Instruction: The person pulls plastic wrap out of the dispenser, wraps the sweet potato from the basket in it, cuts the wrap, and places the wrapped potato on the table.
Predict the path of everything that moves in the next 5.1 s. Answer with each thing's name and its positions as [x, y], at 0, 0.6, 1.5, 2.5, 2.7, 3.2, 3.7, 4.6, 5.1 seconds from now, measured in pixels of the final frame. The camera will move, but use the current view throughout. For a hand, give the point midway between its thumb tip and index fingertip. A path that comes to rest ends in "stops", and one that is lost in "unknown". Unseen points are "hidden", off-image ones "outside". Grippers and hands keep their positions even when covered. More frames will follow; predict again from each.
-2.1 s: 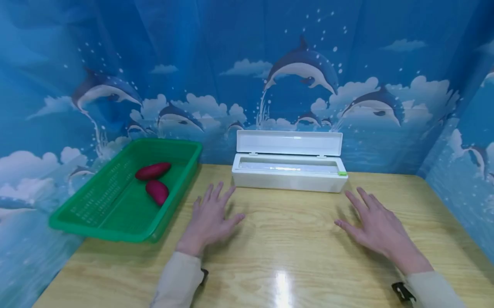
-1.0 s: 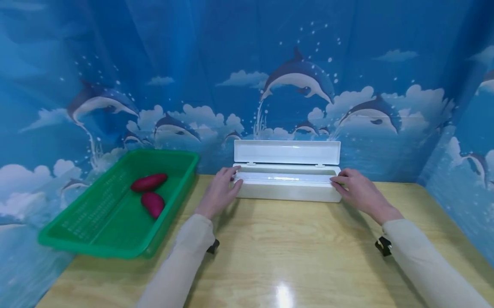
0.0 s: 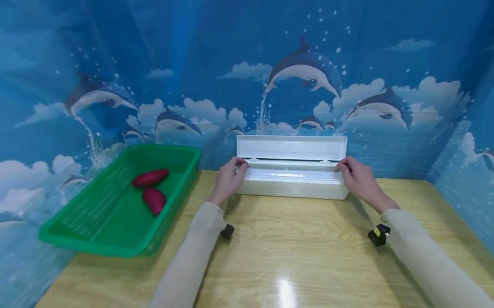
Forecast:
clear plastic wrap sheet: [291, 173] [290, 172] [292, 168] [292, 160] [292, 158] [293, 155] [293, 150] [293, 144] [294, 140]
left hand: [246, 163] [246, 163] [248, 152] [245, 139] [245, 137] [244, 131] [242, 124] [241, 113] [241, 108]
right hand: [339, 166] [335, 166] [340, 157] [343, 141] [343, 138] [346, 132] [348, 124] [354, 112] [357, 104]

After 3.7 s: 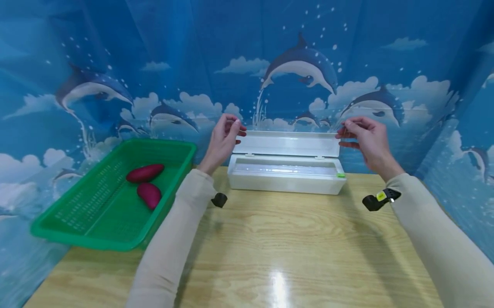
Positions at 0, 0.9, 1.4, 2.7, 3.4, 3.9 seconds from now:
clear plastic wrap sheet: [289, 146] [289, 140] [290, 136] [291, 137] [292, 160] [293, 179]
left hand: [239, 120] [238, 109] [238, 103] [234, 106] [231, 142] [235, 178]
right hand: [343, 121] [349, 109] [352, 102] [358, 106] [361, 153] [357, 184]

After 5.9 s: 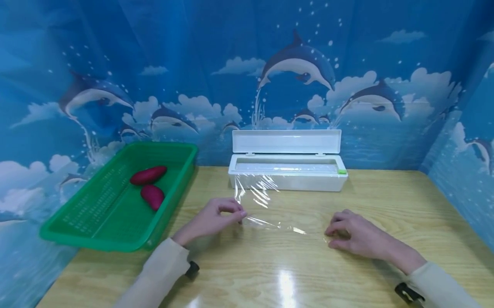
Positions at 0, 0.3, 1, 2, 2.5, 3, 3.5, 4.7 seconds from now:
long purple sweet potato: [148, 175] [148, 175] [148, 175] hidden hidden [148, 174] [149, 174] [150, 160]
left hand: [244, 219] [236, 210] [231, 206] [184, 163] [167, 159] [155, 160] [150, 172] [154, 158]

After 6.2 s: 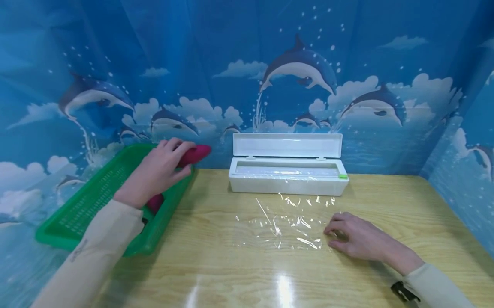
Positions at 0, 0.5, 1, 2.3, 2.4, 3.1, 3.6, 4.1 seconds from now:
long purple sweet potato: [189, 157] [209, 163] [228, 167] [277, 195] [280, 197] [291, 209] stops
left hand: [193, 158] [211, 166] [228, 171] [279, 196] [283, 198] [294, 210] stops

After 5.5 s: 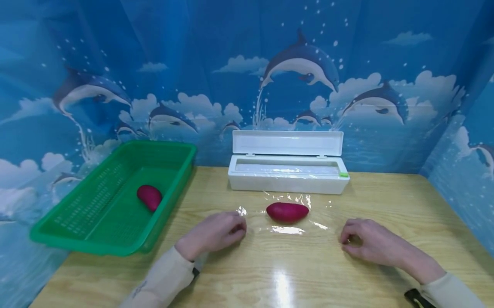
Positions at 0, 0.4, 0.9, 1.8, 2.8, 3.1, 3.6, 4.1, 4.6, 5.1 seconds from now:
long purple sweet potato: [287, 212] [287, 212] [287, 212] [287, 212] [285, 206] [285, 204] [285, 203] stops
clear plastic wrap sheet: [289, 210] [289, 209] [290, 205] [290, 203] [286, 202] [285, 201] [286, 199] stops
left hand: [244, 234] [244, 228] [246, 211] [247, 199] [246, 198] [244, 194] [267, 195] [278, 202] [280, 199] [281, 197]
right hand: [342, 248] [344, 241] [342, 221] [338, 207] [299, 216] [292, 211] [291, 206] [290, 203] [290, 202] [287, 200]

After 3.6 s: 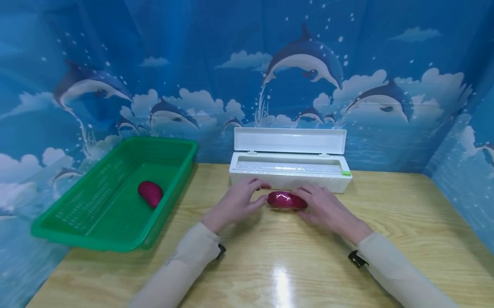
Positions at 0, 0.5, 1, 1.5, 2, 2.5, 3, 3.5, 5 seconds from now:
left hand: [269, 193] [280, 200] [281, 198] [282, 195] [280, 195] [280, 192] [280, 193] [279, 192] [329, 169]
right hand: [293, 204] [292, 201] [292, 200] [289, 198] [288, 196] [289, 194] [299, 196] [335, 185] [343, 173]

